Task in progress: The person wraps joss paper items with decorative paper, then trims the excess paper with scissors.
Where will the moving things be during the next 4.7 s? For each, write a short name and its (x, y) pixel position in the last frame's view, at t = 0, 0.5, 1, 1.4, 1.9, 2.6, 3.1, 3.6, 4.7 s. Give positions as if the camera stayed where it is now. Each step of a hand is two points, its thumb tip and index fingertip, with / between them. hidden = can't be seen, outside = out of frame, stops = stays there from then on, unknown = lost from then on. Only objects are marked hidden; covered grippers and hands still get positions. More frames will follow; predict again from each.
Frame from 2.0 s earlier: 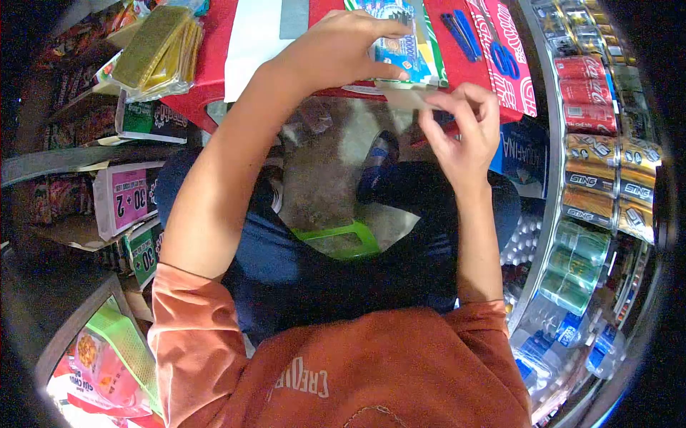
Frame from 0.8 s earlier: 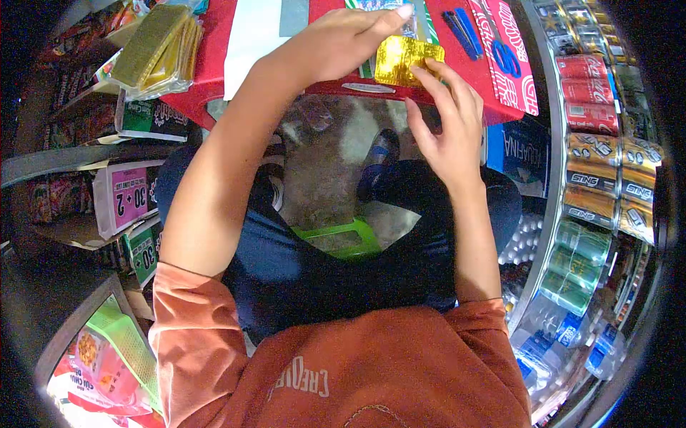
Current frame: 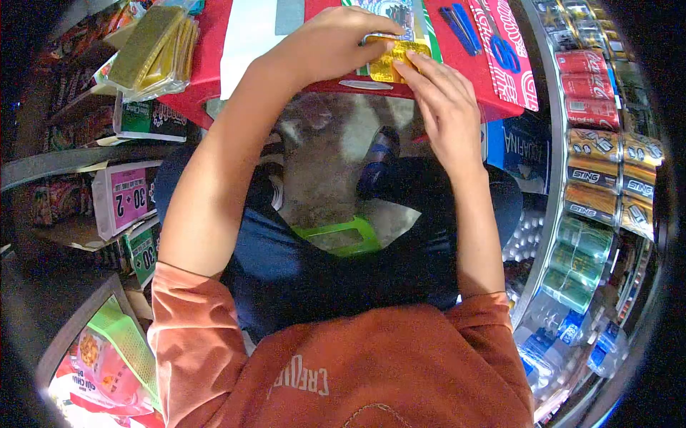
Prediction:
green patterned joss paper packet: (392, 16) (392, 16) (392, 16) (392, 16) (392, 16) (392, 16) (390, 10) outside outside
gold foil joss paper piece: (399, 60) (398, 60) (396, 58) (396, 57) (396, 57) (395, 56) (395, 52) (409, 28) (412, 41)
blue stapler: (460, 29) (460, 29) (460, 29) (460, 29) (460, 29) (460, 29) (460, 29) (460, 29) (479, 20)
left hand: (391, 47)/(403, 32) (377, 40)/(399, 30) (380, 42)/(403, 30) (382, 43)/(402, 31) (383, 44)/(400, 33) (366, 6)/outside (361, 9)/(355, 11) outside/(360, 9) (381, 19)/(387, 31)
right hand: (411, 91)/(401, 63) (408, 92)/(398, 63) (409, 85)/(396, 58) (411, 83)/(400, 57) (411, 81)/(402, 56) (405, 84)/(402, 59) (407, 77)/(405, 58) (428, 52)/(426, 35) (476, 20)/(480, 29)

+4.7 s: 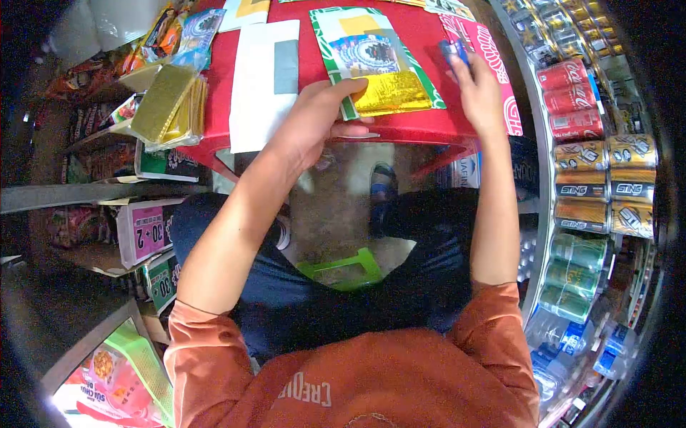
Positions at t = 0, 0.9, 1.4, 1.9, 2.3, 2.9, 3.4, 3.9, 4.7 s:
green patterned joss paper packet: (371, 58) (367, 60) (367, 61) (380, 75) (377, 76) (380, 85) (379, 90) (381, 92) (383, 21)
gold foil joss paper piece: (390, 93) (396, 99) (396, 100) (405, 121) (407, 124) (412, 132) (414, 139) (417, 140) (402, 49)
blue stapler: (456, 58) (461, 133) (429, 151) (430, 135) (430, 133) (435, 140) (432, 149) (443, 166) (496, 201)
left hand: (361, 78)/(369, 85) (373, 82)/(380, 90) (375, 83)/(384, 91) (392, 102)/(400, 102) (395, 109)/(400, 107) (412, 111)/(416, 115) (415, 122)/(413, 115) (406, 120)/(406, 119) (403, 47)/(388, 30)
right hand: (453, 58)/(458, 65) (473, 114)/(438, 119) (439, 129)/(402, 146) (434, 115)/(413, 119) (436, 114)/(414, 116) (436, 119)/(421, 118) (431, 128)/(423, 124) (449, 147)/(430, 155) (514, 194)/(496, 186)

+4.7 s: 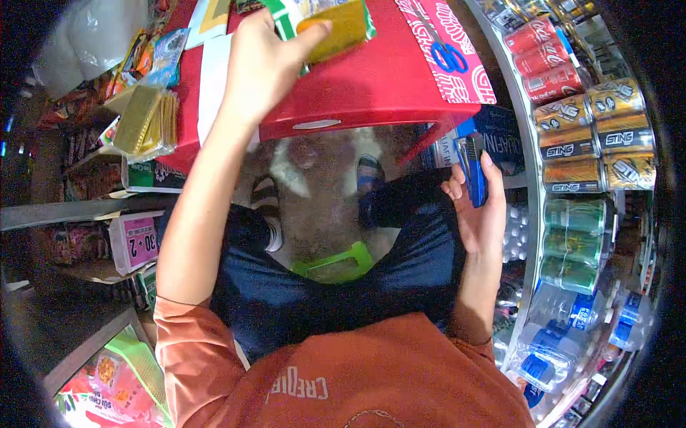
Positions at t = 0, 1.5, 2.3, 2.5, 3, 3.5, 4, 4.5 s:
green patterned joss paper packet: (311, 11) (359, 66) (355, 67) (354, 67) (351, 71) stops
gold foil joss paper piece: (333, 32) (315, 50) (316, 52) (315, 52) stops
blue stapler: (472, 171) (327, 27) (329, 29) (330, 30) (319, 34) (326, 35) (319, 36) (332, 35)
left hand: (331, 29)/(320, 18) (321, 97)/(313, 63) stops
right hand: (485, 158)/(466, 154) (343, 32)/(345, 28) (345, 37)/(346, 28) (346, 38)/(347, 28) (336, 42)/(335, 32) (343, 38)/(345, 32) (336, 40)/(340, 32) (349, 39)/(352, 31)

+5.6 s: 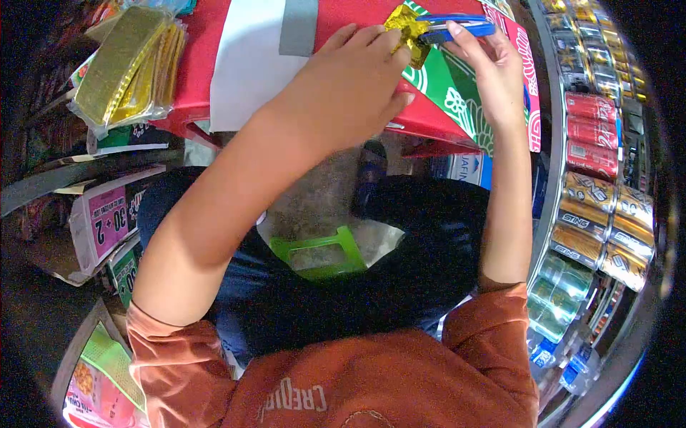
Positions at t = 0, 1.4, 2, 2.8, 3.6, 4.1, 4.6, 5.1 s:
green patterned joss paper packet: (445, 83) (463, 77) (449, 84) outside outside outside stops
gold foil joss paper piece: (408, 35) (422, 34) (413, 41) outside outside outside stops
blue stapler: (456, 27) (471, 23) (478, 23) stops
blue-handled scissors: (526, 94) (526, 94) (526, 94) (526, 94) (526, 94) (515, 79) (511, 72) (485, 63)
left hand: (407, 96)/(409, 51) (442, 83)/(432, 32) (404, 47)/(380, 26) outside outside outside outside outside/(424, 0)
right hand: (455, 28)/(453, 21) (470, 29)/(483, 29) (433, 34)/(449, 26) unknown

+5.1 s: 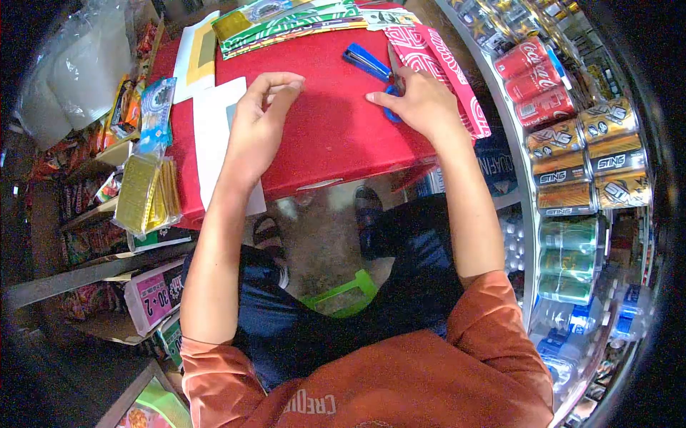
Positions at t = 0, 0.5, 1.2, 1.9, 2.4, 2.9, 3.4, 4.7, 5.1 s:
blue stapler: (367, 62) (367, 62) (367, 62) (367, 62) (367, 62) (367, 62) (367, 62) (361, 60) (328, 62)
blue-handled scissors: (396, 88) (400, 95) (400, 95) (399, 91) (398, 89) (434, 75) (450, 84) (441, 93) (441, 93)
red patterned decorative paper sheet: (441, 73) (441, 73) (431, 79) (389, 78) (309, 109) (314, 111) (315, 111) (316, 112) (320, 122)
left hand: (293, 85)/(301, 83) (298, 89)/(304, 85) (302, 91)/(308, 87) (266, 59)/(298, 63) (276, 93)/(275, 89) (284, 101)/(269, 84) (290, 98)/(258, 84) (339, 131)/(324, 96) (352, 160)/(346, 123)
right hand: (370, 100)/(399, 82) (425, 79)/(451, 65) (433, 74)/(444, 71) (422, 41)/(403, 41) (377, 109)/(399, 78) (429, 74)/(429, 55) (443, 93)/(450, 77) (356, 67)/(368, 54) (329, 73)/(333, 56)

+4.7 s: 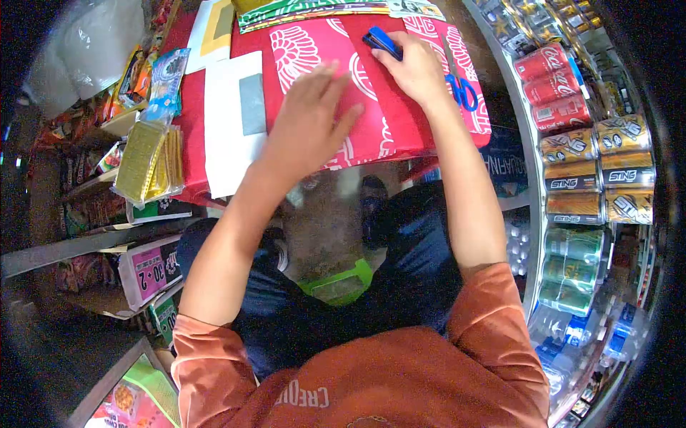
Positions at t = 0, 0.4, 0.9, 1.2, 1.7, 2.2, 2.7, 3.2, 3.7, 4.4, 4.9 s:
blue stapler: (383, 44) (348, 42) (293, 42) (290, 25) (347, 34) (368, 45) (369, 60) (397, 124) (401, 125) (407, 92) (287, 47)
red patterned decorative paper sheet: (332, 91) (336, 101) (335, 103) (335, 102) (335, 102) (335, 102) (335, 102) (331, 106) (332, 99) (336, 93) (327, 93)
left hand: (356, 111)/(343, 74) (367, 142)/(363, 104) (368, 147)/(361, 105) (368, 146)/(359, 106) (368, 144)/(361, 105) (336, 65)/(323, 47) (352, 39)/(340, 32) (366, 77)/(341, 29) (361, 61)/(335, 21) (343, 22)/(326, 15) (266, 1)/(288, 12)
right hand: (377, 50)/(390, 39) (349, 52)/(354, 37) (294, 51)/(292, 33) (298, 29)/(297, 16) (350, 41)/(351, 28) (372, 53)/(372, 37) (370, 66)/(365, 51) (398, 128)/(391, 109) (405, 131)/(395, 111) (415, 110)/(402, 92) (297, 50)/(289, 40)

